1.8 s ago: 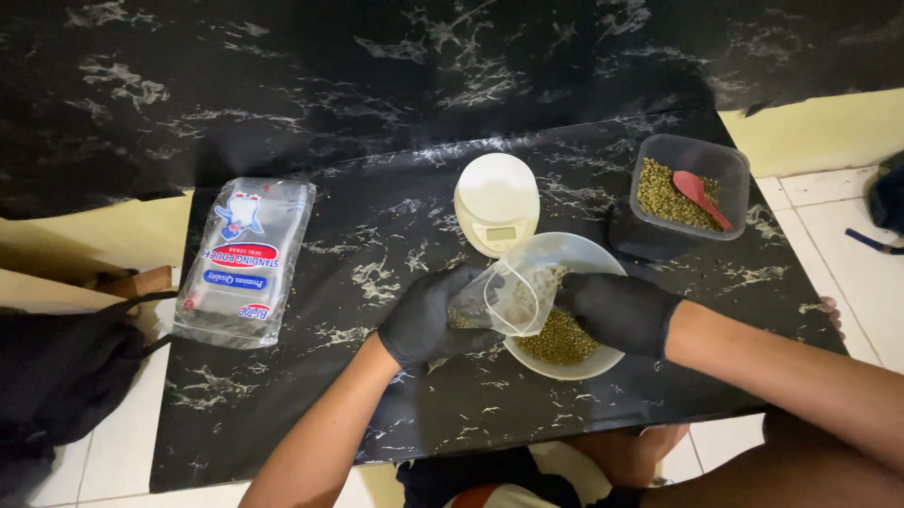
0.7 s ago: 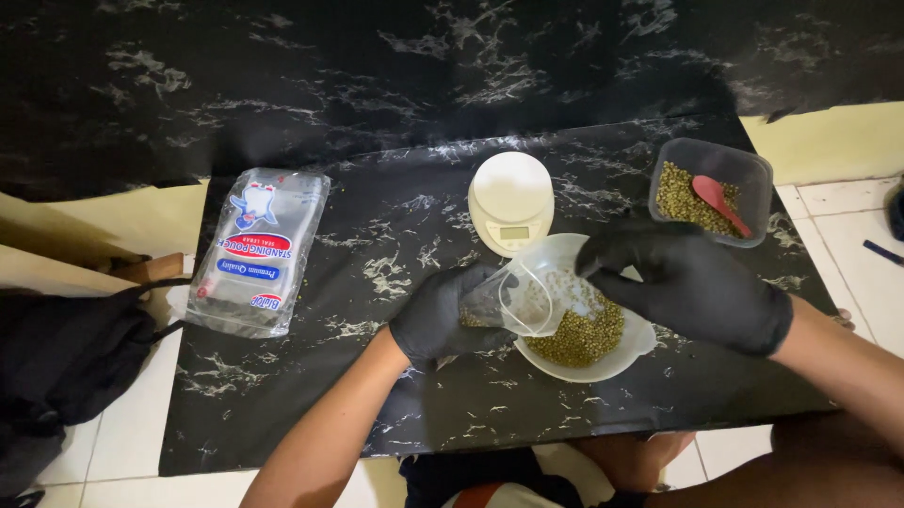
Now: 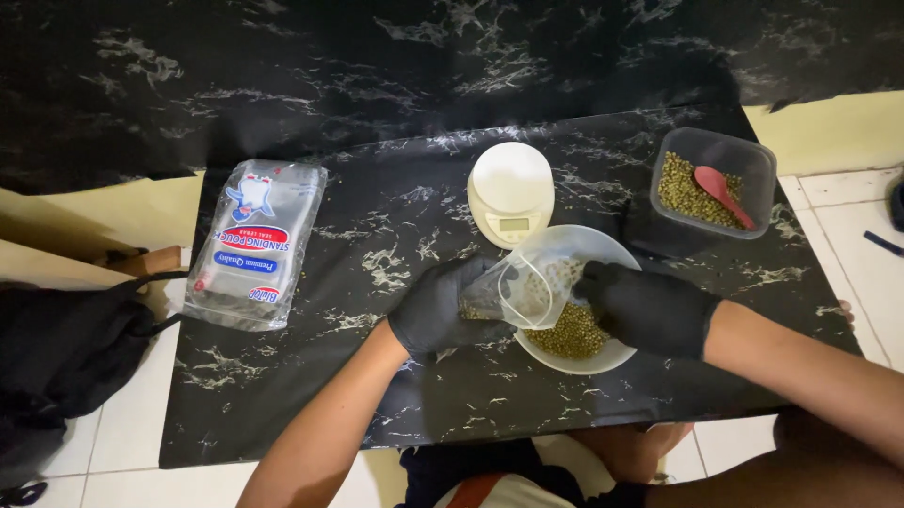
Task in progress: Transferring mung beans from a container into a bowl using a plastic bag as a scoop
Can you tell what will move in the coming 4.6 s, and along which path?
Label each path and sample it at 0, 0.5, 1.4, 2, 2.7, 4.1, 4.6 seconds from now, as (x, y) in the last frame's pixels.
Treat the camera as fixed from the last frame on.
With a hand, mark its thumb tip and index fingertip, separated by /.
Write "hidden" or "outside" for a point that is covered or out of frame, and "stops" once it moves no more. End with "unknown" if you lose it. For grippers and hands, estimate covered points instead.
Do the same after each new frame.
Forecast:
right hand: (576, 311)/(561, 292) (576, 304)/(568, 289) (596, 277)/(581, 267) (585, 267)/(573, 255) (586, 303)/(585, 286) (572, 311)/(571, 294) (595, 275)/(582, 269)

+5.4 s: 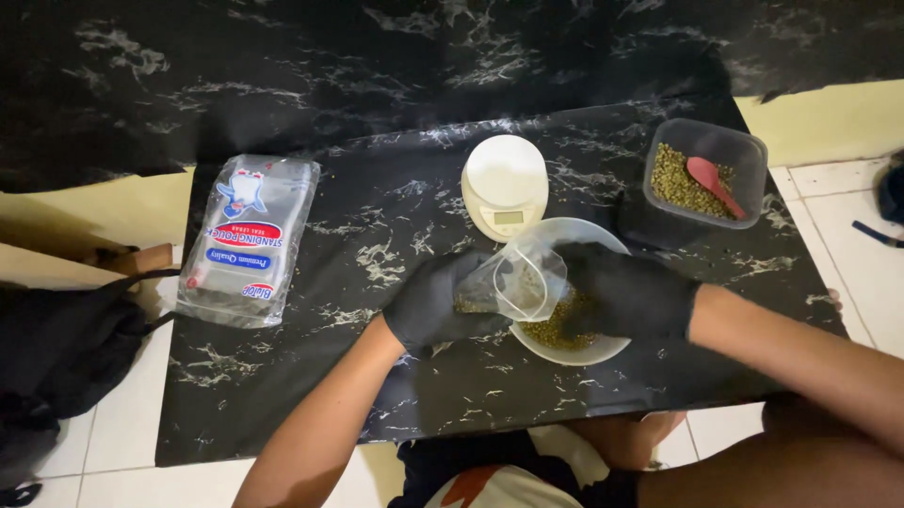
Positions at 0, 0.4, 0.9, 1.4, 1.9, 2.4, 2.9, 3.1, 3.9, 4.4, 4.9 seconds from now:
right hand: (562, 326)/(560, 276) (565, 306)/(567, 282) (567, 288)/(569, 285) (575, 292)/(576, 289) (590, 263)/(579, 255) (583, 276)/(569, 256) (553, 298)/(545, 284) (556, 299)/(549, 286) (583, 267)/(575, 260) (584, 254)/(571, 245) (556, 275)/(552, 270)

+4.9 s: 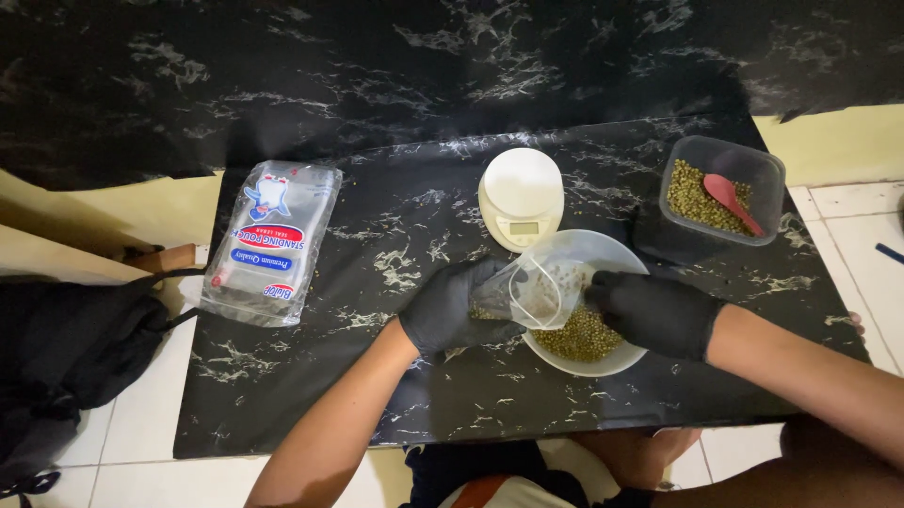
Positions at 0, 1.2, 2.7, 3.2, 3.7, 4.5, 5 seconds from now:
right hand: (571, 283)/(567, 278) (602, 279)/(604, 274) (561, 298)/(541, 292) (592, 279)/(581, 275) (582, 265)/(577, 248) (567, 312)/(560, 301) (588, 301)/(586, 297)

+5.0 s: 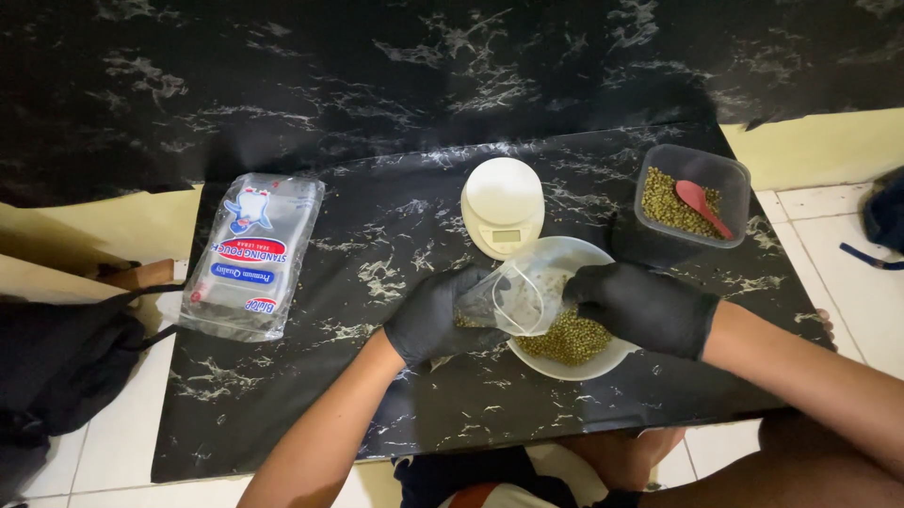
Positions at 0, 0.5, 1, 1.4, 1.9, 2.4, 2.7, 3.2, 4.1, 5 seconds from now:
right hand: (569, 308)/(567, 304) (563, 294)/(543, 275) (560, 320)/(553, 304) (584, 314)/(581, 320) (576, 280)/(569, 275) (564, 308)/(557, 277) (548, 336)/(544, 309) (574, 312)/(576, 307) (548, 312)/(542, 303) (556, 294)/(532, 280)

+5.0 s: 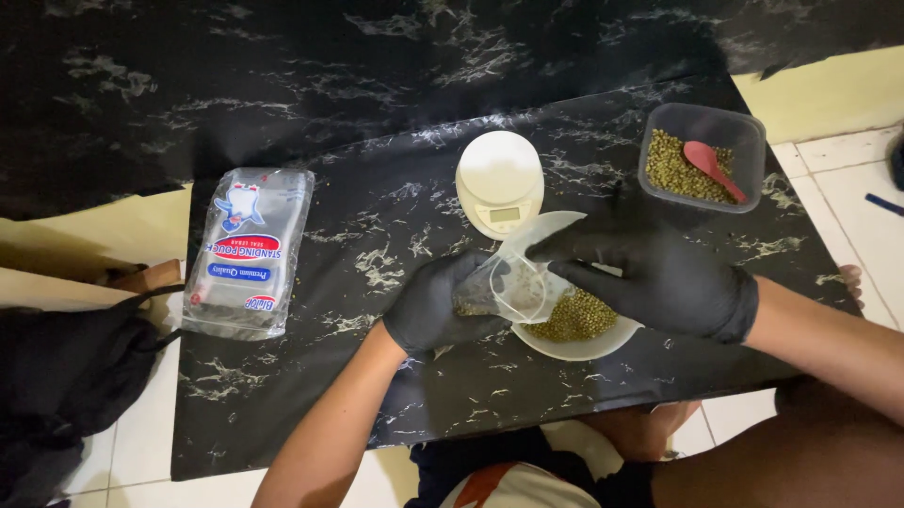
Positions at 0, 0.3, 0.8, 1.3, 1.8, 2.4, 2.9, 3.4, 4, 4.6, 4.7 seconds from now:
right hand: (558, 272)/(533, 258) (578, 267)/(563, 247) (560, 252)/(545, 247) (586, 259)/(574, 249) (565, 278)/(555, 238) (581, 261)/(574, 241) (584, 244)/(573, 243) (583, 259)/(571, 238) (583, 290)/(575, 278) (591, 256)/(575, 239) (570, 276)/(553, 257)

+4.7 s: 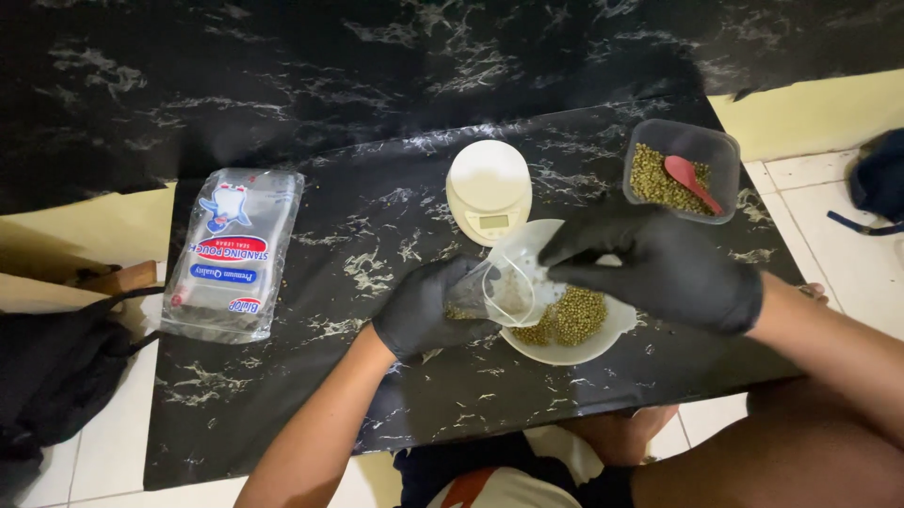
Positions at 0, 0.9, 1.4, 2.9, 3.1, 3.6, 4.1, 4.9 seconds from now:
right hand: (554, 283)/(539, 265) (579, 303)/(578, 303) (575, 257)/(558, 248) (561, 290)/(567, 291) (561, 255)/(578, 252) (555, 275)/(552, 252) (518, 304)/(512, 300) (538, 284)/(517, 263)

